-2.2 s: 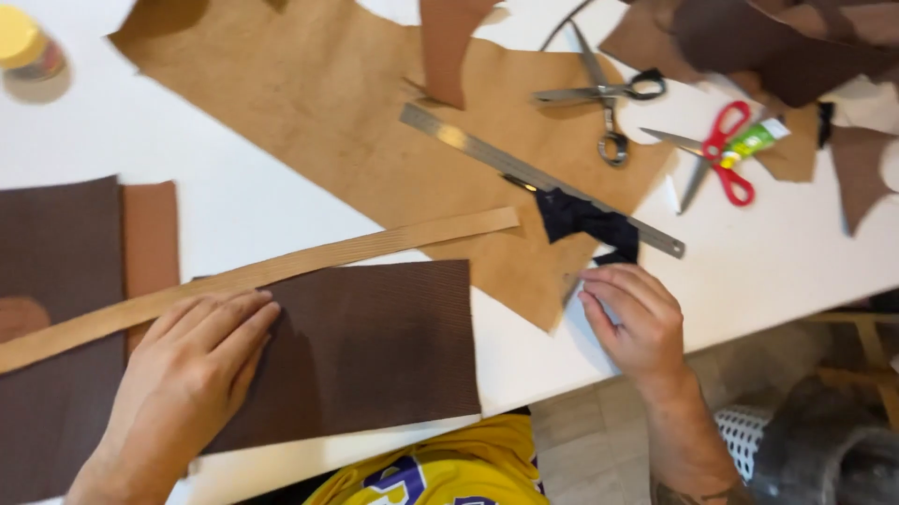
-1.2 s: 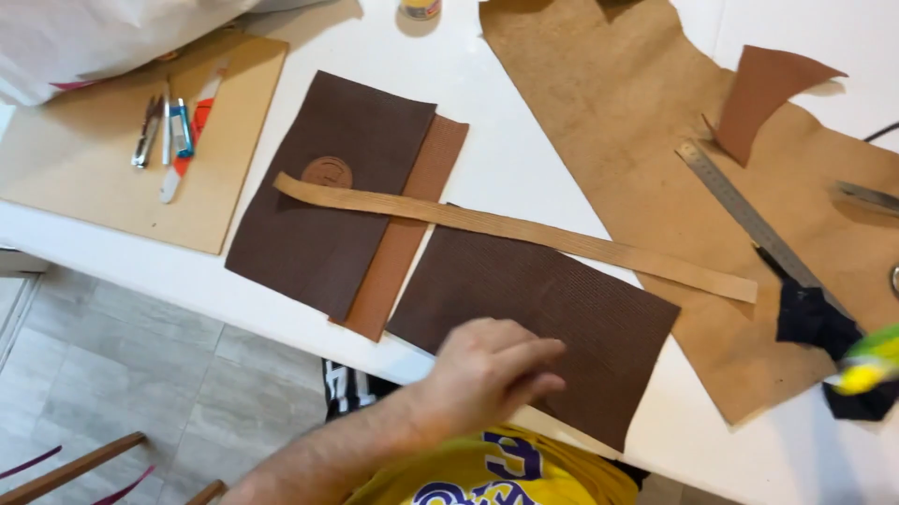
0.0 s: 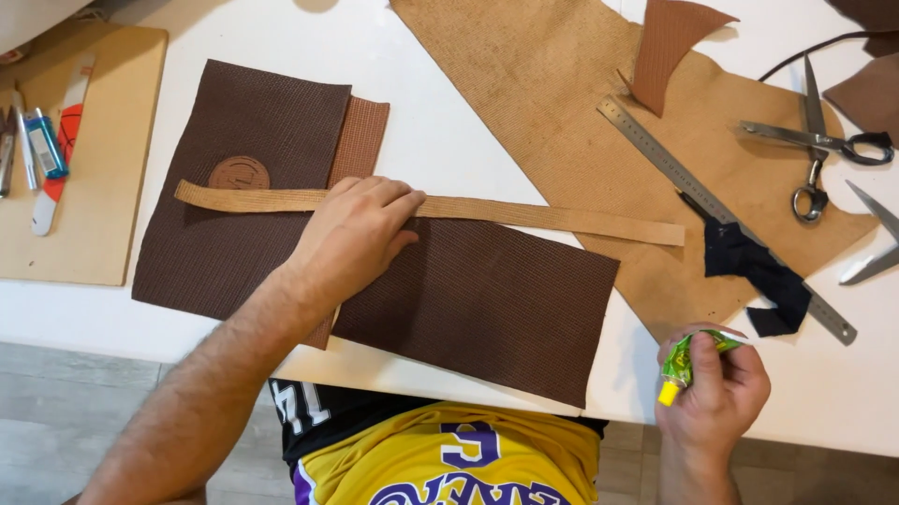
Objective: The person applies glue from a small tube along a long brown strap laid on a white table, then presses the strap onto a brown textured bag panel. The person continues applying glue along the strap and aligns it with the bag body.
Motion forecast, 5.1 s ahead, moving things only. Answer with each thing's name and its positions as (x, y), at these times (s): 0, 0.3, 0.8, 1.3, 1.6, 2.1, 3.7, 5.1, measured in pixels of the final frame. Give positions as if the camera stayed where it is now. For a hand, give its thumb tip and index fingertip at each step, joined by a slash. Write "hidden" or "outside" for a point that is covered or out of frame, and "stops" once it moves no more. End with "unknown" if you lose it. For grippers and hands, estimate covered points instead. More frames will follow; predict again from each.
green glue tube: (688, 356) (692, 360) (672, 321) (575, 229) (639, 282) (630, 259) (559, 89) (523, 196)
long brown leather strap: (428, 206) (427, 211) (451, 235) (455, 230) (482, 242) (493, 216) (533, 23) outside
plain dark brown textured leather panel: (475, 309) (475, 309) (475, 309) (475, 309) (475, 309) (447, 251) (427, 156) (427, 156)
small yellow glue cap: (669, 394) (673, 393) hidden hidden hidden hidden (564, 144) hidden
left hand: (410, 235)/(416, 199) (410, 208)/(414, 200) (420, 239)/(426, 236) (391, 229)/(420, 196) (437, 221)/(457, 210) (410, 175)/(400, 169) (481, 15)/outside (489, 141)/(485, 145)
right hand: (702, 336)/(696, 340) (707, 342)/(702, 340) (623, 308)/(636, 313) (580, 233)/(583, 222) (637, 285)/(637, 270) (622, 271)/(637, 265) (516, 105)/(536, 96) (508, 191)/(499, 164)

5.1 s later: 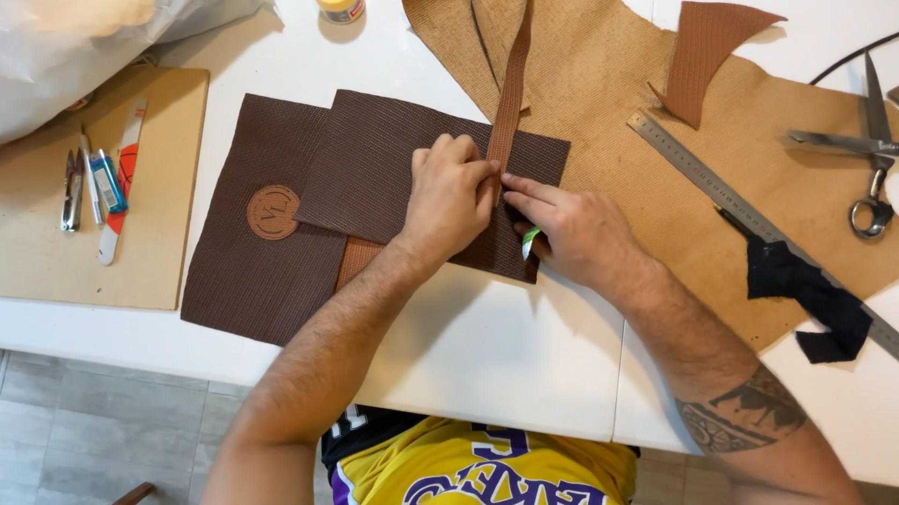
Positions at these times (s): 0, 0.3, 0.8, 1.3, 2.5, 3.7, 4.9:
long brown leather strap: (524, 21) (521, 20) (519, 26) outside outside stops
left hand: (497, 176)/(494, 178) (485, 190)/(490, 171) (487, 192)/(485, 155) (481, 149)/(492, 117) (400, 111)/(385, 60) (394, 157)/(419, 129) (396, 182)/(385, 117)
right hand: (518, 227)/(508, 199) (516, 228)/(506, 203) (516, 227)/(505, 204) (518, 233)/(500, 200) (532, 238)/(505, 200) (531, 238)/(508, 204) (544, 252)/(505, 206)

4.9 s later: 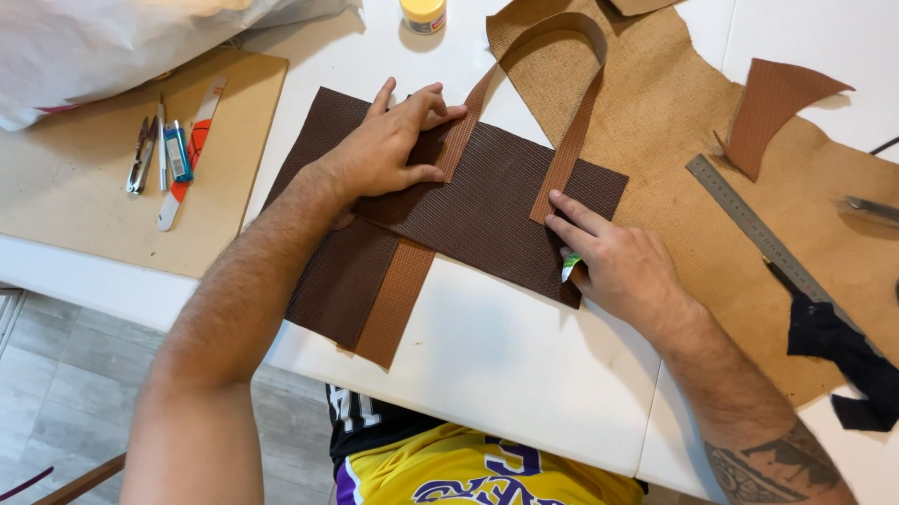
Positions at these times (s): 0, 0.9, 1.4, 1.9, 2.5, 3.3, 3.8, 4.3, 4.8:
green glue tube: (572, 264) (571, 266) (571, 268) (569, 268) (570, 267) (569, 274) (732, 299) (859, 328) (789, 326)
long brown leather strap: (570, 21) (571, 19) (572, 21) (572, 22) (575, 21) (595, 28) (562, 118) (682, 467) (623, 339)
left hand: (448, 180)/(447, 116) (448, 178)/(465, 133) (450, 181)/(464, 137) (446, 185)/(466, 137) (440, 183)/(460, 143) (571, 141)/(558, 143) (621, 224)/(616, 232) (712, 360)/(717, 294) (673, 321)/(661, 310)
right hand: (580, 268)/(549, 218) (584, 270)/(550, 219) (585, 271)/(550, 219) (582, 270)/(548, 219) (582, 269)/(549, 220) (572, 262)/(555, 230) (662, 260)/(692, 233) (735, 293)/(741, 279) (689, 284)/(712, 269)

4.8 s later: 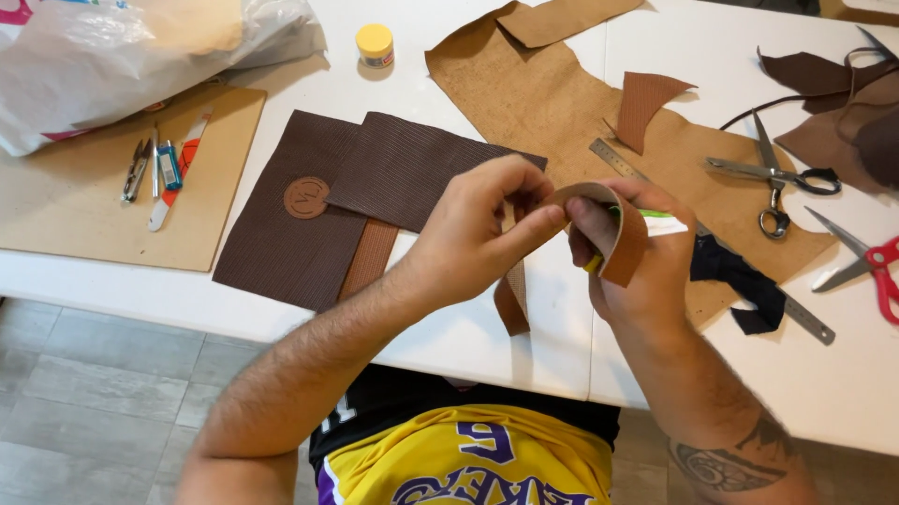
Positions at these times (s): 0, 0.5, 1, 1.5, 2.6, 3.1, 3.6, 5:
green glue tube: (639, 220) (602, 228) (656, 368) (598, 354) (531, 324) (553, 340) (575, 290) hidden
long brown leather strap: (527, 231) (515, 199) (441, 303) (444, 293) (487, 262) stops
small yellow glue cap: (591, 264) (528, 286) (640, 404) hidden (496, 320) (501, 328) (488, 279) hidden
left hand: (555, 211)/(549, 210) (501, 191)/(463, 201) (553, 296)/(545, 300) (551, 297)/(541, 287) (501, 336)/(494, 321) (512, 348)/(501, 332) (487, 277)/(481, 283) (538, 245)/(520, 254)
right hand: (573, 204)/(587, 194) (566, 206)/(546, 200) (632, 337)/(623, 343) (586, 328)/(584, 308) (533, 319)/(521, 315) (524, 338)/(524, 329) (580, 285)/(564, 288) (543, 273)/(562, 275)

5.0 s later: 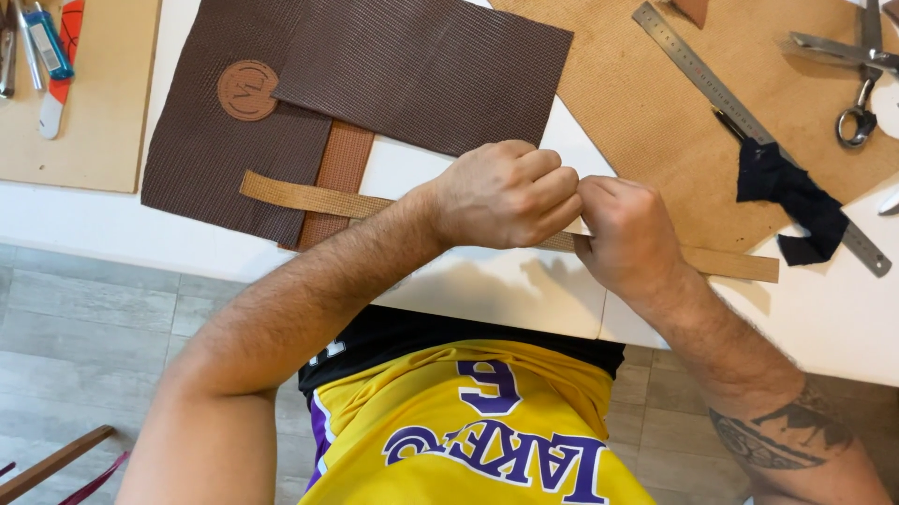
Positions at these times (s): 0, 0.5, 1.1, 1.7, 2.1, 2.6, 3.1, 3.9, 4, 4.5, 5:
green glue tube: hidden (564, 219) (554, 226) (625, 256) (714, 274) (740, 261) (694, 169) (620, 238) (590, 261) (572, 266) (589, 247)
long brown leather strap: (517, 234) (517, 234) (517, 234) (496, 244) (503, 248) (503, 248) (490, 224) (551, 232) stops
left hand: (576, 199)/(549, 207) (556, 189)/(539, 194) (550, 196)/(531, 200) (458, 243)/(453, 243) (477, 196)/(483, 195) (521, 105)/(518, 114) (451, 245)/(451, 237) (517, 274)/(510, 272) (514, 275)/(508, 274) (505, 278)/(505, 274) (503, 278)/(507, 273)
right hand: (567, 217)/(593, 223) (527, 222)/(555, 226) (533, 217)/(547, 221) (602, 237)/(606, 233) (702, 261)/(687, 266) (726, 246)/(710, 252) (671, 155)/(659, 179) (586, 229)/(591, 217) (556, 246)/(566, 233) (550, 234)/(562, 237) (555, 229)/(570, 225)

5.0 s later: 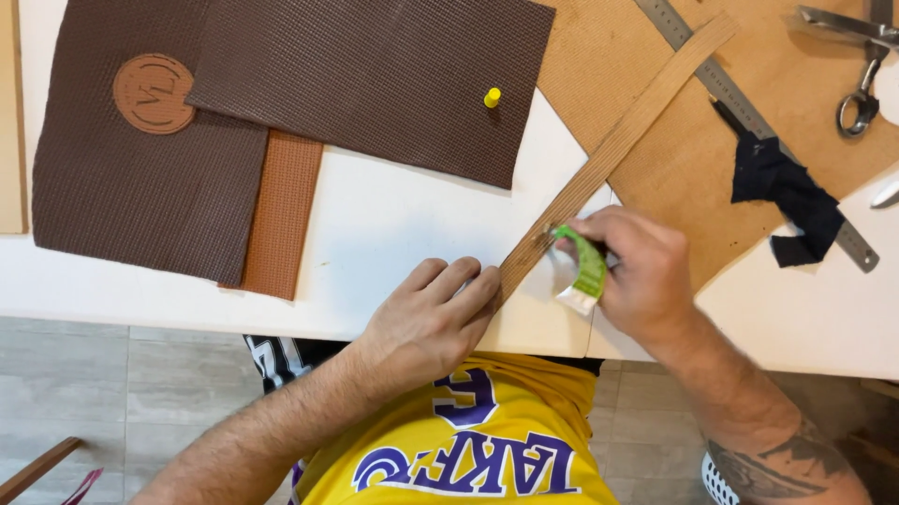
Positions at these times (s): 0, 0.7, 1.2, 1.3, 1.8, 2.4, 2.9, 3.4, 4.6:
green glue tube: (584, 258) (575, 268) (612, 246) (627, 244) (620, 245) (590, 266) (612, 229) (592, 239) (639, 171)
long brown leather strap: (541, 236) (542, 236) (548, 228) (550, 224) (565, 201) (563, 210) stops
left hand: (492, 300)/(495, 289) (495, 304)/(493, 297) (491, 311)/(495, 300) (486, 315)/(493, 304) (493, 307)/(596, 165) (488, 315)/(588, 171) (485, 322)/(583, 172) (489, 322)/(580, 173) (486, 329)/(572, 172)
right hand: (545, 238)/(563, 233) (556, 235)/(572, 237) (583, 224)/(596, 214) (590, 227)/(598, 213) (584, 232)/(594, 218) (559, 257)/(567, 243) (570, 223)/(585, 224) (567, 218)/(580, 218) (598, 156)/(611, 158)

